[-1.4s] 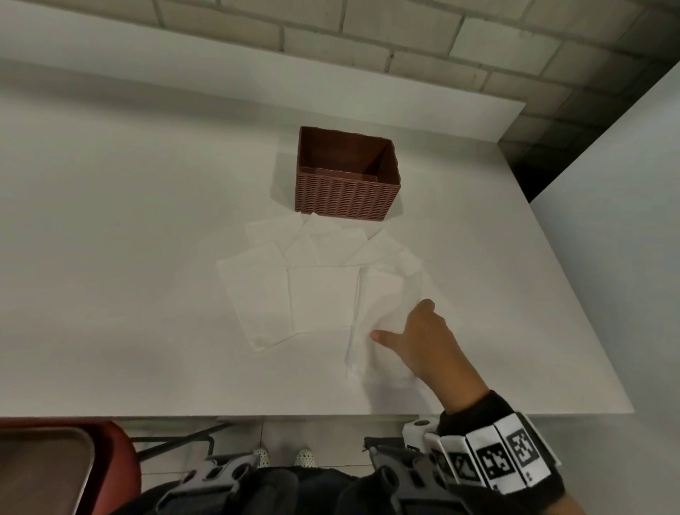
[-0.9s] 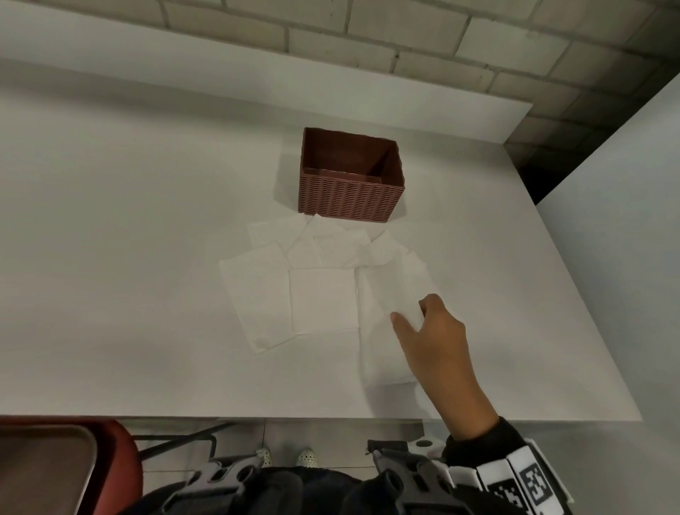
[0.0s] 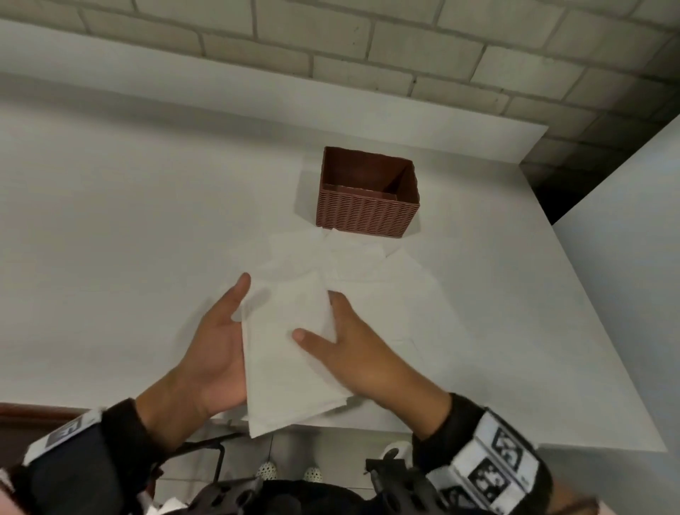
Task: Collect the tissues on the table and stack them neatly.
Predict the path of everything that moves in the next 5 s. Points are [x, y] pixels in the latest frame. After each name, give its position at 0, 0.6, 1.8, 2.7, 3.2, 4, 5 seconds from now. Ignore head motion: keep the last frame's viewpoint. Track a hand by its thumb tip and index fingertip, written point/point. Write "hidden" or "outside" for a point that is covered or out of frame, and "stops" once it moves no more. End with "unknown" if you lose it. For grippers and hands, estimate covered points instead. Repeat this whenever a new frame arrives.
thin stack of white tissues: [291, 353] [266, 373] [230, 382] [257, 369] [274, 364] [273, 358] [278, 354]
few folded white tissues: [377, 308] [340, 311] [282, 307] [431, 309] [437, 320] [399, 300] [382, 303]
left hand: [257, 275]/[318, 297] [265, 345]/[274, 335] [221, 362]/[238, 343] [249, 343]/[268, 332] [266, 338]/[283, 328] [264, 333]/[279, 323] [271, 333]/[283, 326]
right hand: [291, 326]/[307, 291] [343, 312]/[344, 272] [285, 299]/[315, 279] [436, 304]/[439, 302] [427, 325]/[456, 314] [405, 281]/[403, 281] [403, 281]/[401, 276]

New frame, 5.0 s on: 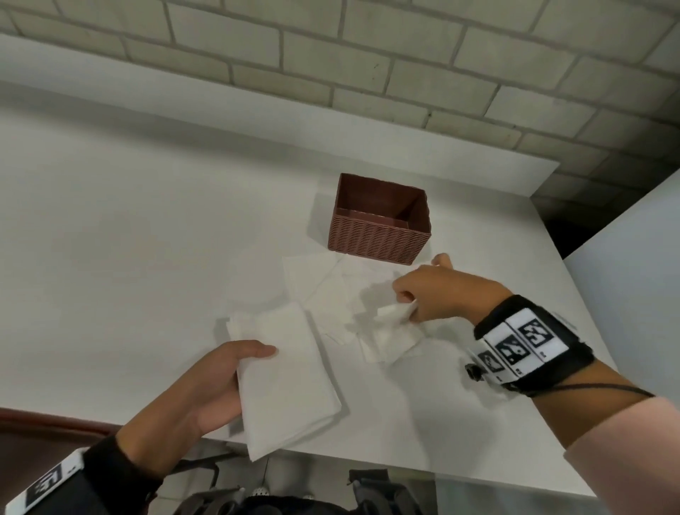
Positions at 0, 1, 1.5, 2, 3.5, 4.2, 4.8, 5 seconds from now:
thin stack of white tissues: [285, 377] [309, 367] [308, 362] [282, 354] [266, 353] [290, 335] [340, 283] [342, 285]
folded white tissue: [367, 288] [379, 292] [374, 313] [390, 260] [338, 265] [342, 304] hidden hidden
left hand: [279, 355]/[291, 348] [304, 336]/[313, 328] [302, 330]/[310, 328] [277, 324]/[283, 316] [262, 324]/[267, 318] [284, 320]/[289, 308] [326, 252]/[343, 248] [323, 229]/[352, 250]
right hand: [412, 309]/[411, 304] [336, 304]/[366, 273] [369, 322]/[402, 310] [391, 270]/[395, 262] [342, 253]/[350, 239] [328, 302]/[355, 286] [334, 273]/[351, 260] [341, 270]/[357, 256]

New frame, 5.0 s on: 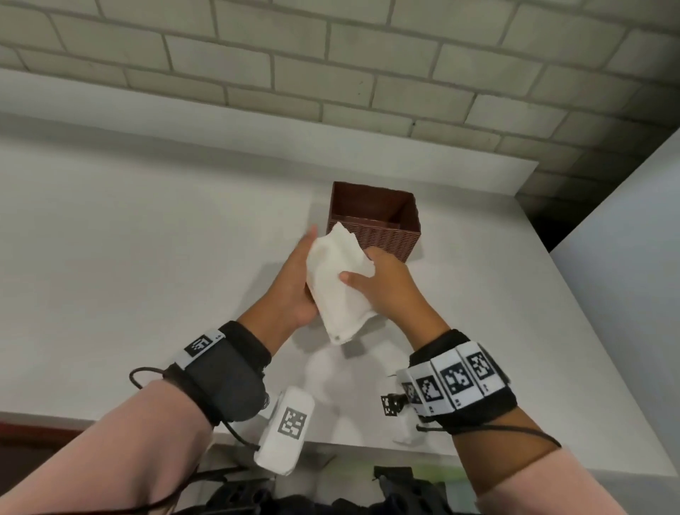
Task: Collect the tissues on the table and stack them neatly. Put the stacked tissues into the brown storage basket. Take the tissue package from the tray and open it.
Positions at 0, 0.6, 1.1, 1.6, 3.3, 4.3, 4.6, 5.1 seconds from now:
thin stack of white tissues: [340, 284] [362, 277] [358, 295] [355, 295] hidden hidden hidden [347, 223]
left hand: [320, 231]/[348, 250] [333, 262]/[323, 245] [346, 301]/[323, 246] [335, 293]/[331, 267] unknown
right hand: [339, 269]/[352, 256] [371, 294]/[375, 278] [373, 323]/[371, 295] [366, 316]/[372, 293] unknown

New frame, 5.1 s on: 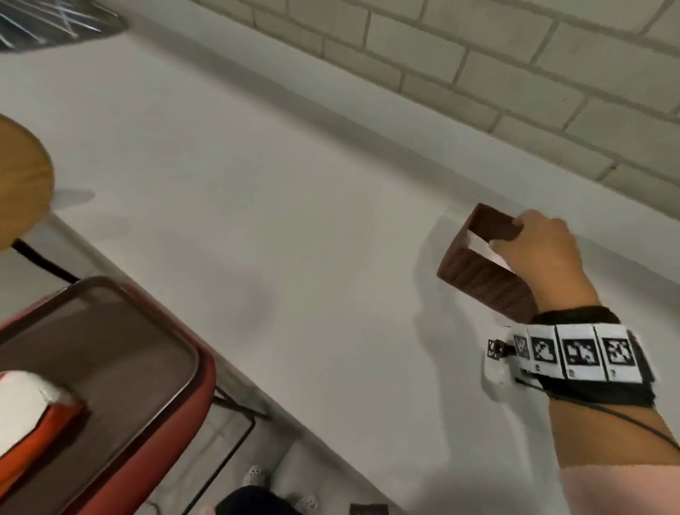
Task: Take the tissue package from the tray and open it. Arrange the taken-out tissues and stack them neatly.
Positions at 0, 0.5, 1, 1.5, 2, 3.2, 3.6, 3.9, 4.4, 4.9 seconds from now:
orange plastic tissue package: [32, 430] [32, 430] [62, 414] [59, 418] [44, 423] outside outside outside hidden hidden
thick stack of white tissues: [21, 409] [21, 409] [54, 410] [71, 409] [72, 407] outside outside [129, 296] [383, 332] [439, 362]

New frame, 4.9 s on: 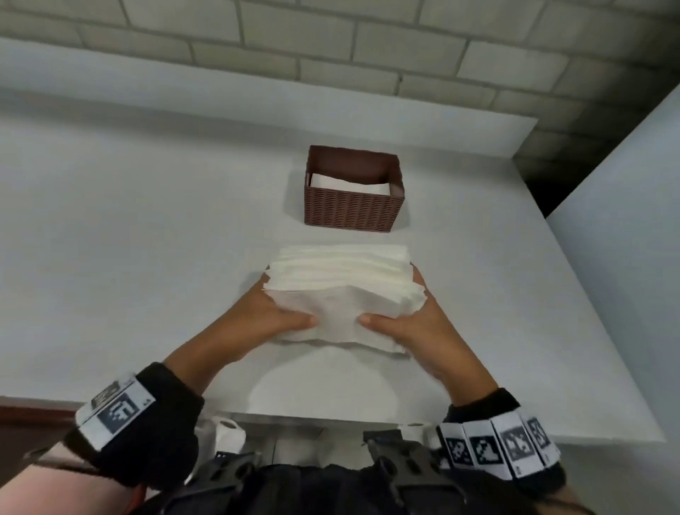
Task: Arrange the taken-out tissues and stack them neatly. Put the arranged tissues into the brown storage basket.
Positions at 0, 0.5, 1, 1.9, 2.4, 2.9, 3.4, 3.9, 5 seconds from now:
thick stack of white tissues: [342, 295] [328, 305] [314, 300] [313, 312] [314, 309] [340, 255] [356, 149] [354, 156] [355, 161]
left hand: [318, 323]/[318, 271] [309, 350]/[282, 253] [303, 355]/[295, 286] [294, 354]/[286, 282] [288, 315]/[303, 289] [311, 226]/[320, 240] [317, 141]/[323, 125] [308, 147]/[321, 139] [343, 143]/[338, 149]
right hand: [354, 325]/[382, 257] [348, 349]/[386, 266] [312, 342]/[333, 263] [329, 348]/[348, 288] [342, 292]/[338, 288] [367, 250]/[354, 250] [386, 146]/[408, 116] [383, 145]/[391, 138] [375, 159]/[388, 153]

